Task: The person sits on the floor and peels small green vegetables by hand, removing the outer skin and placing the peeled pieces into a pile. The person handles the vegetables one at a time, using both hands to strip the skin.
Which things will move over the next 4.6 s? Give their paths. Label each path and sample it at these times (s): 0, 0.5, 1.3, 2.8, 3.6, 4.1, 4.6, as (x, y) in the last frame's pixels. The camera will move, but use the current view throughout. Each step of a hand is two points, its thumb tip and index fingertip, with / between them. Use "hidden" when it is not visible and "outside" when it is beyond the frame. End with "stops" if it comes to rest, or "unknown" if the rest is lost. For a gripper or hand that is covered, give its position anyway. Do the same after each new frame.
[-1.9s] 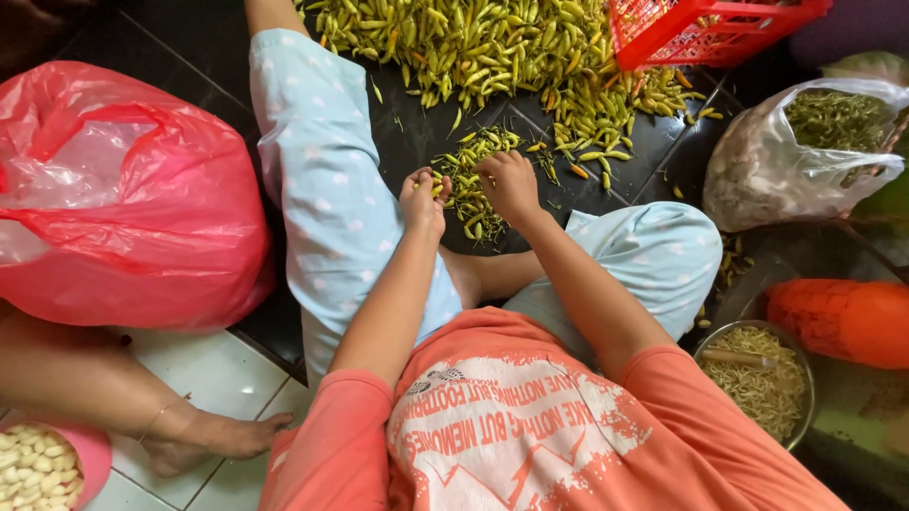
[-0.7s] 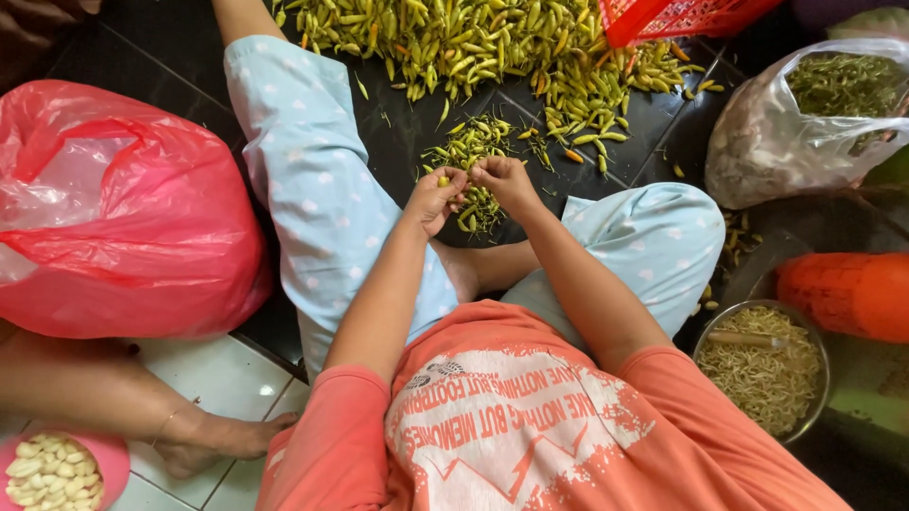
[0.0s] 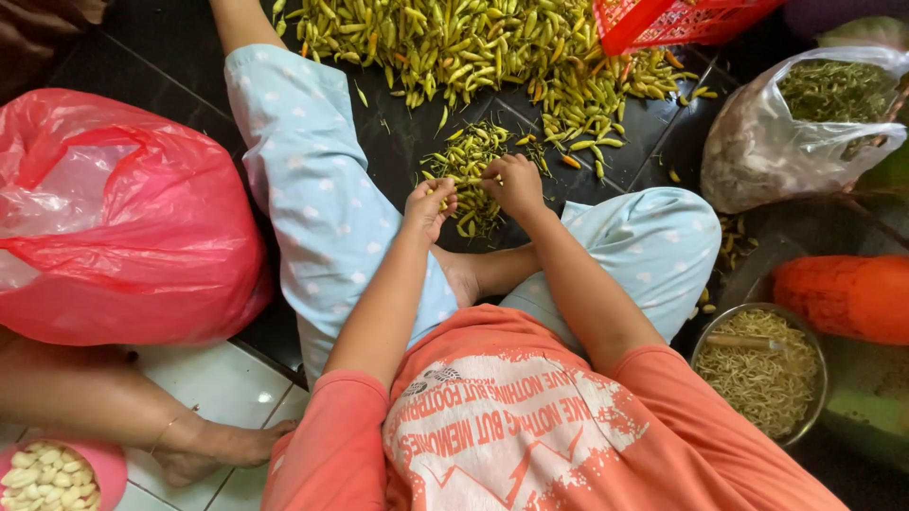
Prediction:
left hand: (452, 177)/(447, 181) (460, 178)/(460, 183) (441, 169)/(436, 170) (480, 190)/(472, 183) (450, 169)/(454, 164) (450, 168)/(452, 172) (461, 178)/(465, 178)
right hand: (478, 184)/(484, 180) (464, 187)/(464, 188) (464, 185)/(471, 180) (478, 172)/(480, 181) (496, 162)/(499, 157) (462, 182)/(464, 179) (469, 195)/(469, 195)

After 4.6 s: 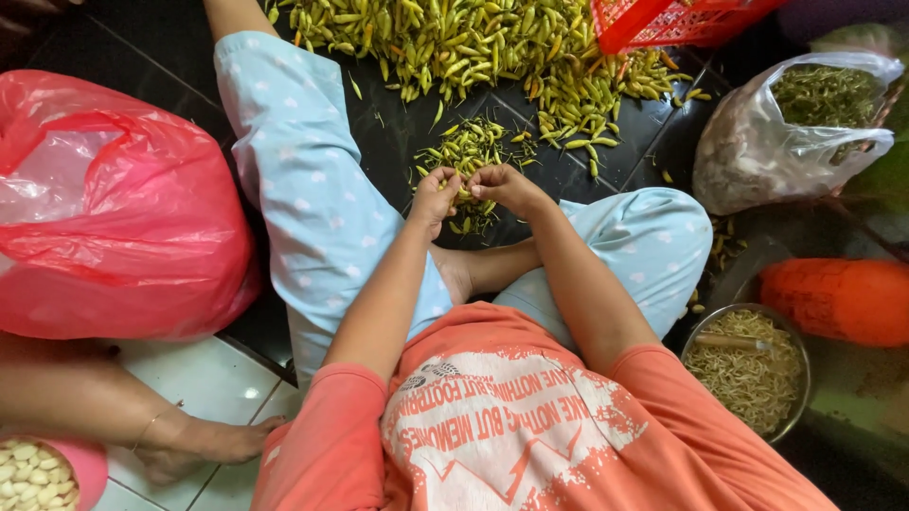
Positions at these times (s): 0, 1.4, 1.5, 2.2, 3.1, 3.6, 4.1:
left hand: (458, 175)/(462, 176) (448, 164)/(451, 164) (432, 161)/(436, 161) (448, 173)/(449, 165) (450, 168)/(448, 169) (457, 169)/(461, 170) (439, 157)/(442, 163)
right hand: (466, 193)/(466, 193) (475, 162)/(473, 163) (495, 150)/(494, 150) (470, 168)/(472, 166) (486, 162)/(477, 155) (467, 168)/(471, 163) (475, 170)/(475, 165)

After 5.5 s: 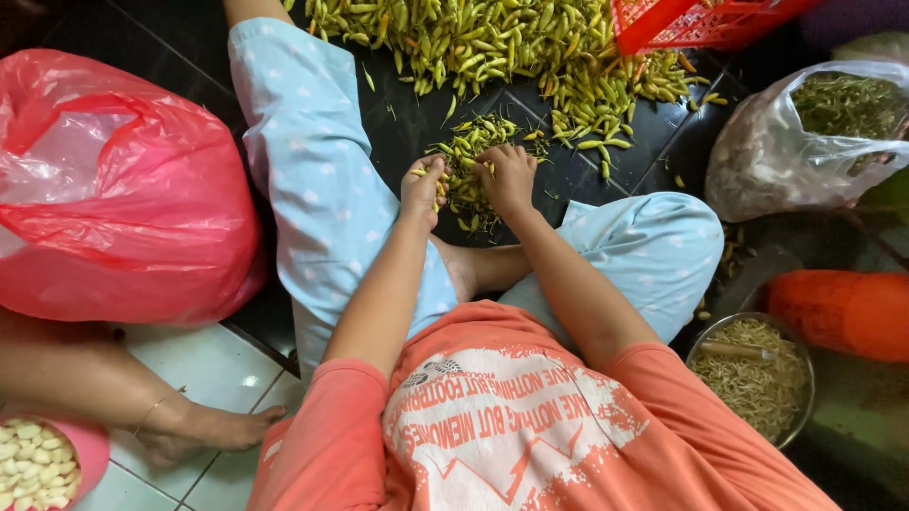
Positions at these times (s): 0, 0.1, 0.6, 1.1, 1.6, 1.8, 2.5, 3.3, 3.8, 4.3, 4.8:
handful of green chilies: (435, 189) (443, 187) (450, 193) (436, 184) (447, 196) (450, 197) (477, 181) (495, 179) outside hidden hidden
left hand: (442, 157)/(444, 160) (453, 161)/(454, 159) (462, 160)/(464, 168) (435, 146)/(440, 160) (460, 161)/(460, 168) (465, 163)/(463, 169) (485, 166)/(486, 167) (507, 188)/(516, 180) (396, 139)/(403, 135) (415, 155)/(427, 155) (400, 145)/(412, 148)
right hand: (473, 163)/(479, 163) (474, 160)/(481, 162) (470, 162)/(466, 171) (465, 175)/(471, 173) (460, 167)/(466, 169) (468, 167)/(469, 171) (494, 141)/(469, 136) (529, 147)/(518, 143) outside (481, 158)/(486, 152) (450, 198)/(448, 183)

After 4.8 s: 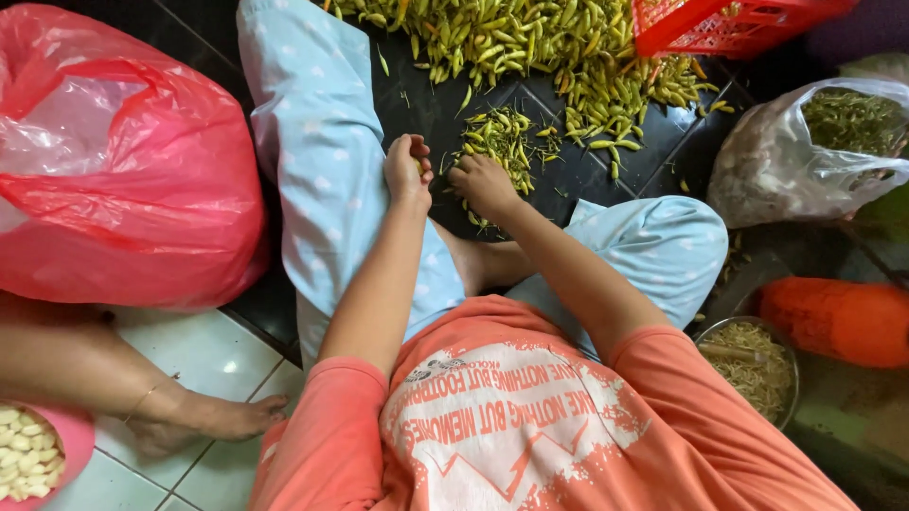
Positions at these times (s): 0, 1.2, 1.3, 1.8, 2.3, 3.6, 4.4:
handful of green chilies: hidden (473, 176) (473, 176) (433, 162) (475, 173) (478, 176) (466, 167)
left hand: (408, 136)/(421, 140) (491, 165)/(490, 166) (487, 160)/(488, 164) (428, 143)/(427, 142) (495, 151)/(494, 156) (495, 178)/(497, 170) (487, 162)/(476, 161)
right hand: (455, 193)/(454, 177) (497, 173)/(498, 173) (495, 172)/(496, 169) (467, 174)/(467, 166) (501, 149)/(506, 140) (501, 164)/(500, 166) (484, 181)/(492, 178)

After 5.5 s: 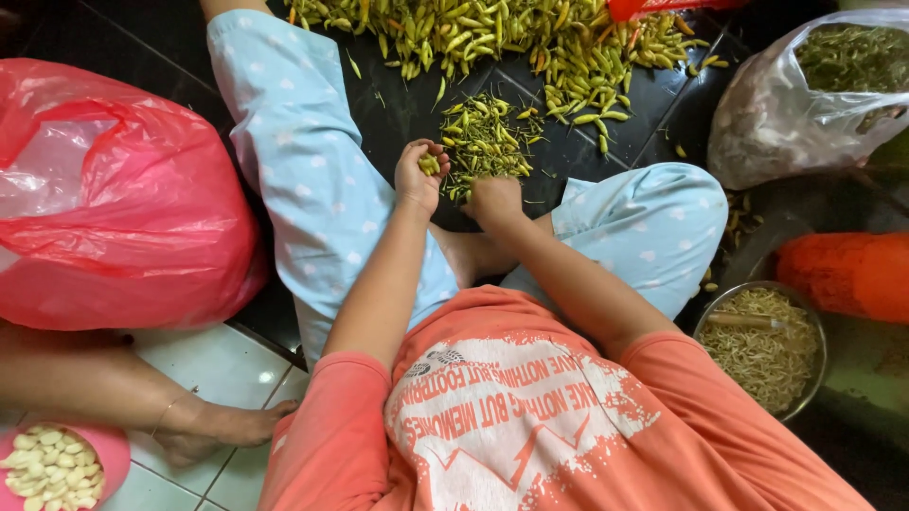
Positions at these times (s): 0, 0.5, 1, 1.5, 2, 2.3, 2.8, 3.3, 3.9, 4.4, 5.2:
handful of green chilies: (429, 165) (446, 165) (446, 174) (440, 173) (454, 177) (444, 166) stops
left hand: (425, 144)/(428, 145) (471, 156)/(466, 156) (456, 151)/(454, 154) (448, 148)/(442, 152) (470, 155)/(466, 158) (450, 139)/(452, 144) (455, 144)/(454, 142) (466, 151)/(467, 147) (471, 153)/(471, 148) (464, 154)/(464, 153) (452, 150)/(453, 150)
right hand: (466, 208)/(476, 198) (470, 160)/(472, 152) (487, 151)/(480, 147) (477, 162)/(476, 149) (478, 153)/(476, 160) (495, 196)/(509, 174) (490, 152)/(490, 143) (474, 152)/(480, 145) (470, 154)/(474, 154) (466, 153)/(477, 158) (500, 135)/(503, 125)

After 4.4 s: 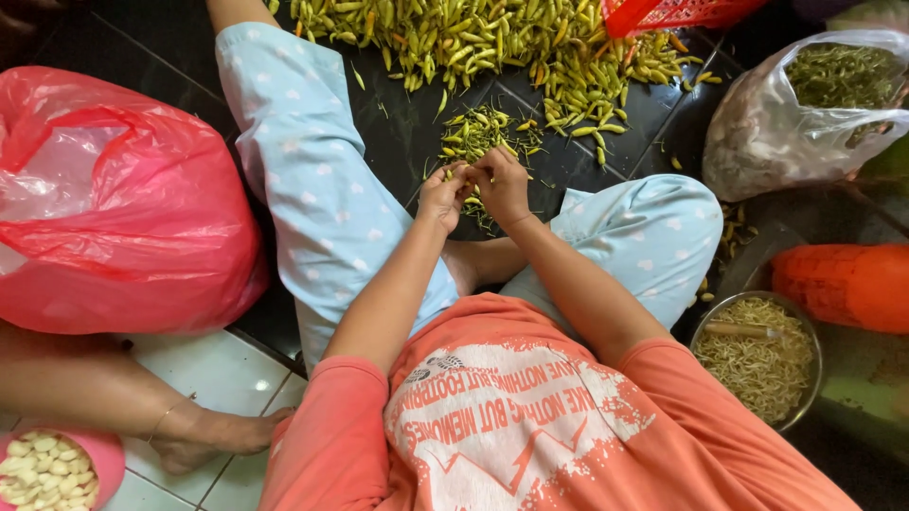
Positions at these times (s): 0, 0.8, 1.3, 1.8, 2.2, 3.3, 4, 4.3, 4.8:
left hand: (464, 165)/(464, 163) (453, 160)/(453, 160) (448, 156)/(449, 153) (471, 171)/(467, 164) (468, 172)/(472, 165) (465, 163)/(460, 158) (469, 161)/(467, 153) (467, 158)/(468, 160) (431, 142)/(437, 155)
right hand: (467, 163)/(477, 168) (500, 147)/(503, 137) (486, 188)/(493, 184) (473, 171)/(475, 165) (483, 157)/(484, 172) (484, 158)/(483, 168) (477, 160)/(480, 161) (470, 158)/(468, 166) (463, 170)/(465, 168)

